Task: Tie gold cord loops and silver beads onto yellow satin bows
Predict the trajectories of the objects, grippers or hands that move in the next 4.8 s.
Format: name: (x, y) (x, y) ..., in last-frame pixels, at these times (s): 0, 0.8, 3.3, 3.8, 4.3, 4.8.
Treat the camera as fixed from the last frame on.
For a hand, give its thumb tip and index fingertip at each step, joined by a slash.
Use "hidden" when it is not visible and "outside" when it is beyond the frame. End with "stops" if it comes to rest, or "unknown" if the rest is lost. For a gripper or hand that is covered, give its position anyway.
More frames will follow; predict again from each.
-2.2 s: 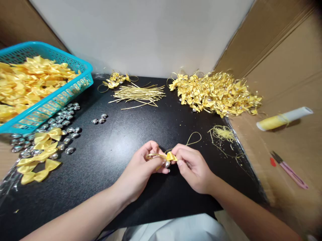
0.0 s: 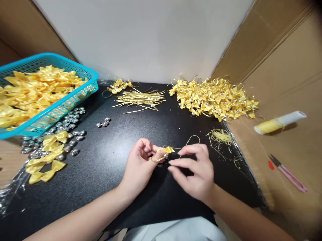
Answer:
yellow satin bow with silver bead: (169, 151) (164, 144) (172, 142) (170, 141) (172, 145) (173, 145)
thin gold cord: (188, 143) (184, 152) (198, 149) (205, 142) (203, 142) (200, 142)
left hand: (167, 150)/(149, 151) (165, 143)/(148, 142) (172, 143)/(168, 140) (174, 146)/(170, 141) (171, 146)/(167, 145) (172, 143)/(168, 143)
right hand: (172, 162)/(171, 161) (206, 161)/(203, 167) (277, 126)/(270, 120) (176, 145)/(175, 146) (177, 149)/(175, 151) (177, 148)/(175, 152)

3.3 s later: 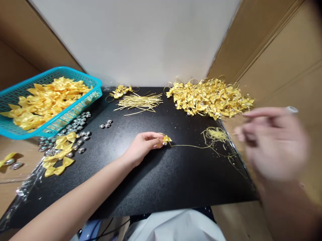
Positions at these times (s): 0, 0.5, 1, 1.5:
thin gold cord: (190, 146) (197, 139) (195, 140) (192, 140)
right hand: (252, 120)/(246, 115) (171, 143)/(169, 144) (171, 146)/(169, 149) (172, 146)/(170, 149)

